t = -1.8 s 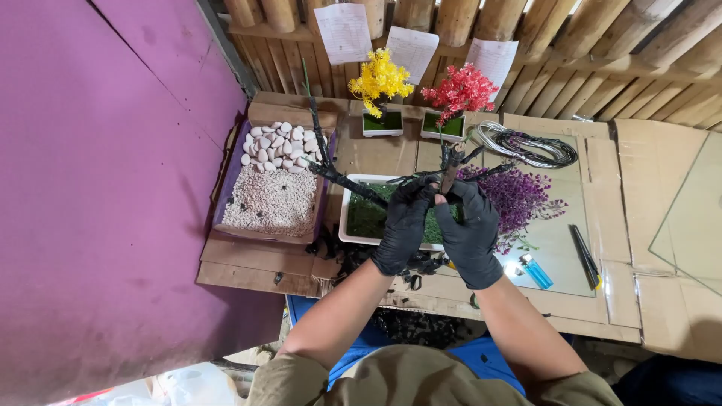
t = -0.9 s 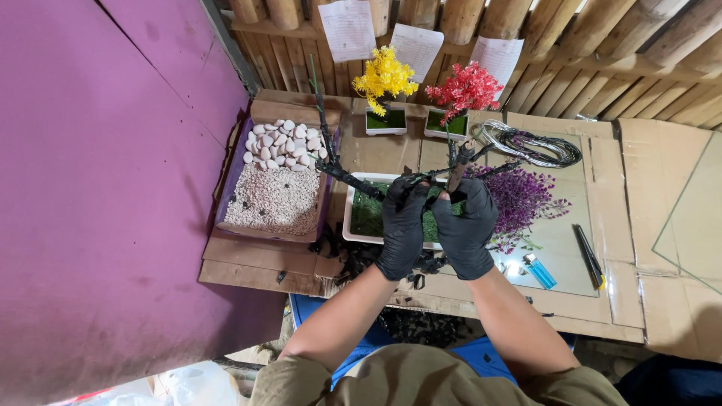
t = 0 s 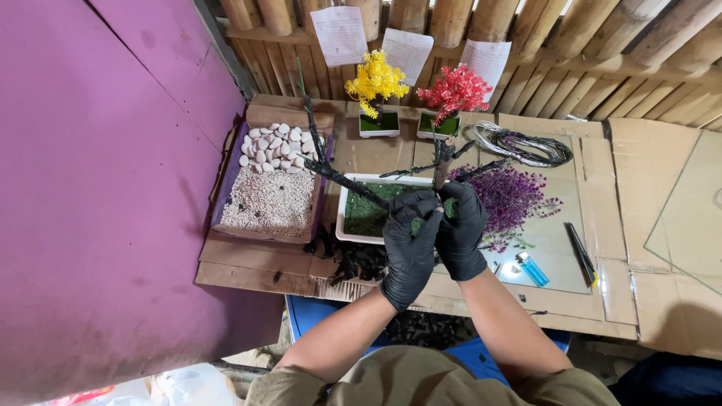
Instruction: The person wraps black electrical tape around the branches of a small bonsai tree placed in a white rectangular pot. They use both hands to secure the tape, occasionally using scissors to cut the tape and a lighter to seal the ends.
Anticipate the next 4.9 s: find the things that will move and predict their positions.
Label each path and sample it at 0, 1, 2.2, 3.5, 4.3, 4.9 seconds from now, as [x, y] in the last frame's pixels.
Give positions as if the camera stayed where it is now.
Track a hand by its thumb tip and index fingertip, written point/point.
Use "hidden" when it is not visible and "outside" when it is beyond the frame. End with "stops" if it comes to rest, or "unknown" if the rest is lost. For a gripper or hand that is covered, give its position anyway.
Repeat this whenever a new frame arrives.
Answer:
black tape strip: [435, 203] [446, 205] [453, 184] [449, 168] [465, 183] [448, 201]
left hand: [444, 208]/[434, 193] [460, 225]/[453, 208] [438, 188]/[436, 182] [411, 163]/[437, 168] [425, 190]/[427, 184] [436, 205]/[427, 206]
right hand: [431, 196]/[438, 187] [436, 203]/[449, 192] [477, 179]/[481, 170] [434, 133]/[428, 138] [490, 181]/[497, 170] [462, 210]/[461, 200]

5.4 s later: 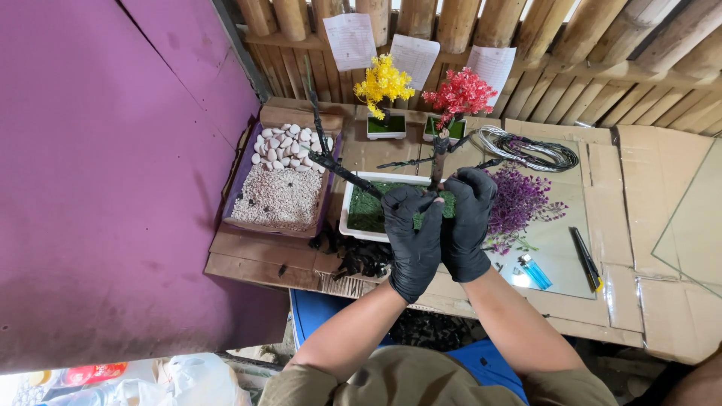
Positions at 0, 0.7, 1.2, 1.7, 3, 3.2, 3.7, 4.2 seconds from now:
black tape strip: [438, 192] [443, 183] [447, 176] [450, 173] [442, 160] [454, 153] [441, 177] [439, 176]
left hand: [435, 198]/[436, 203] [429, 180]/[428, 169] [432, 177]/[432, 165] [440, 191]/[440, 175] [415, 159]/[422, 154] [432, 163]/[432, 156] [427, 162]/[424, 158] [436, 175]/[429, 163]
right hand: [441, 190]/[446, 181] [447, 180]/[456, 175] [457, 164]/[463, 162] [461, 158]/[461, 157] [442, 118]/[430, 122] [467, 147]/[462, 119] [445, 190]/[449, 175] [441, 190]/[450, 174]

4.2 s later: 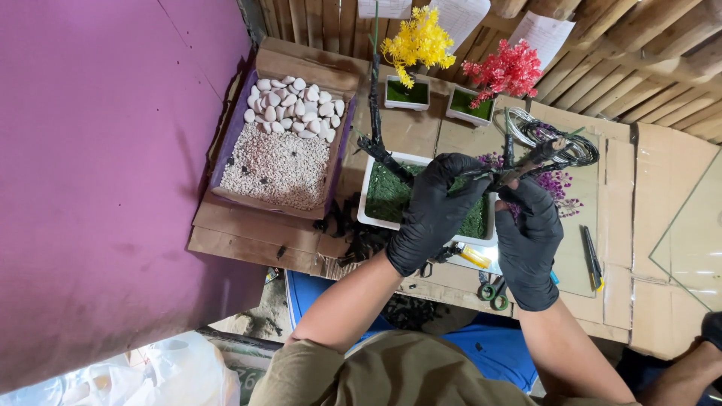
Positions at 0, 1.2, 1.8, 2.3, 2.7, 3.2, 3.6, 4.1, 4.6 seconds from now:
black tape strip: [500, 184] [489, 193] [496, 179] [503, 193] [486, 202] [483, 188] [486, 186] [484, 189] [483, 197]
left hand: [498, 183]/[492, 169] [491, 200]/[481, 194] [489, 162]/[487, 145] [491, 190]/[491, 171] [468, 202]/[476, 196] [484, 171]/[481, 156] [485, 171]/[486, 165] [486, 181]/[481, 178] [476, 214]/[480, 206]
right hand: [497, 199]/[512, 182] [496, 202]/[508, 186] [511, 165]/[506, 167] [517, 197]/[519, 193] [479, 218]/[489, 210] [489, 193]/[501, 183] stops

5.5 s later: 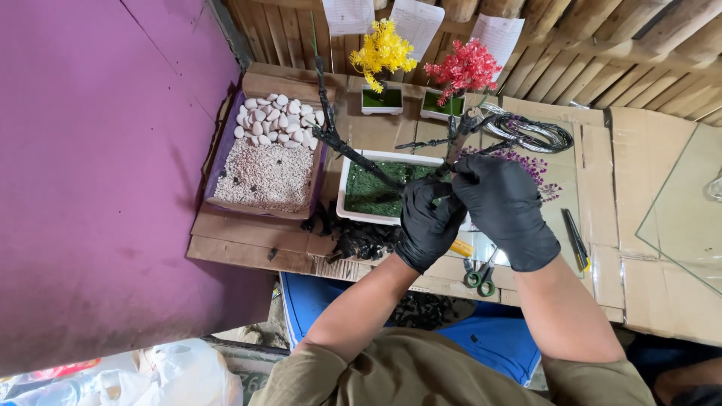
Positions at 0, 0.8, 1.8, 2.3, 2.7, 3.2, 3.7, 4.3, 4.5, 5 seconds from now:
black tape strip: [446, 173] [468, 169] [463, 172] [460, 162] [455, 144] [450, 144] [465, 136] [461, 156] [453, 164] [444, 167]
left hand: [459, 197]/[452, 186] [446, 163]/[446, 155] [449, 177]/[448, 162] [445, 196]/[441, 172] [428, 140]/[421, 140] [445, 141]/[443, 134] [433, 151]/[429, 138] [441, 167]/[441, 163] [434, 170]/[439, 158] [446, 171]/[436, 158]
right hand: [444, 176]/[451, 169] [501, 175]/[492, 160] [498, 180]/[491, 161] [479, 153]/[489, 149] [465, 125]/[465, 125] [461, 105]/[454, 100] [489, 124]/[487, 112] [478, 159]/[482, 151] [462, 171]/[468, 162] [440, 165]/[452, 156]

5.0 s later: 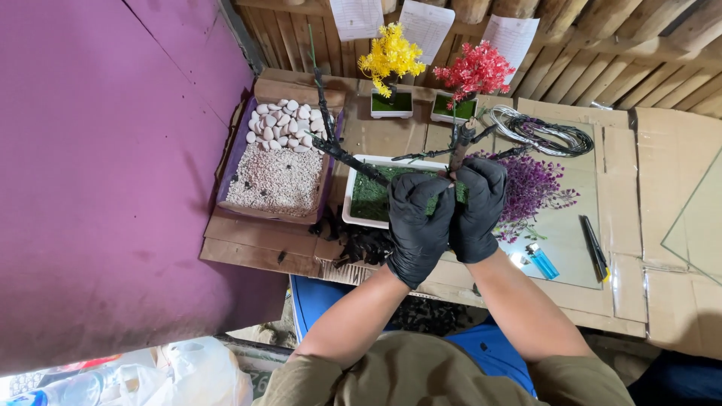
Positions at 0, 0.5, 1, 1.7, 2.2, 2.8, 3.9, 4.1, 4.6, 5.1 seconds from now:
yellow lighter: [467, 251] [467, 251] [467, 251] [467, 251] [488, 247] [490, 190] [480, 181] [478, 185] [482, 194] [479, 207]
left hand: [450, 184]/[440, 171] [441, 167]/[441, 154] [455, 168]/[445, 157] [459, 175]/[447, 155] [454, 176]/[455, 157] [453, 173]/[451, 149] [454, 171]/[440, 140] [454, 171]/[440, 140] [453, 186]/[446, 145] [465, 161]/[447, 121]
right hand: [446, 175]/[459, 166] [453, 173]/[463, 171] [460, 172]/[472, 166] [486, 230]/[494, 220] [479, 253]/[490, 234] [461, 183]/[472, 186] [463, 183]/[471, 169] [461, 188]/[469, 180] [464, 188]/[475, 168] [454, 205]/[482, 183]

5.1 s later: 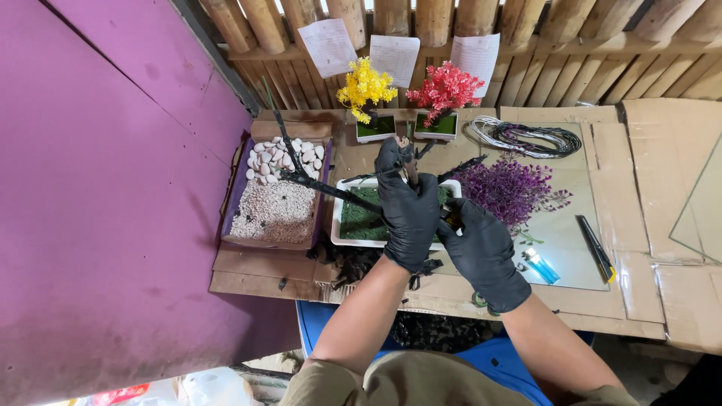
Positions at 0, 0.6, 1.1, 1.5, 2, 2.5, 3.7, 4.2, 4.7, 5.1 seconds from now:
yellow lighter: [451, 218] [458, 220] [473, 258] [471, 259] hidden hidden [457, 253] stops
left hand: [426, 176]/[400, 142] [407, 253]/[388, 224] [330, 300]/[297, 270] [291, 258]/[258, 246] [288, 251]/[260, 239] [286, 245]/[259, 232] [291, 256]/[260, 248] [289, 258]/[262, 249] [283, 260]/[257, 251] [343, 279]/[339, 259]
right hand: [427, 218]/[454, 194] [438, 224]/[451, 202] [469, 260]/[473, 243] [471, 263]/[472, 246] [464, 259]/[472, 244] [467, 276]/[491, 255] [468, 262]/[479, 251] [383, 286]/[391, 269] [373, 265]/[380, 256] [384, 265]/[390, 251]

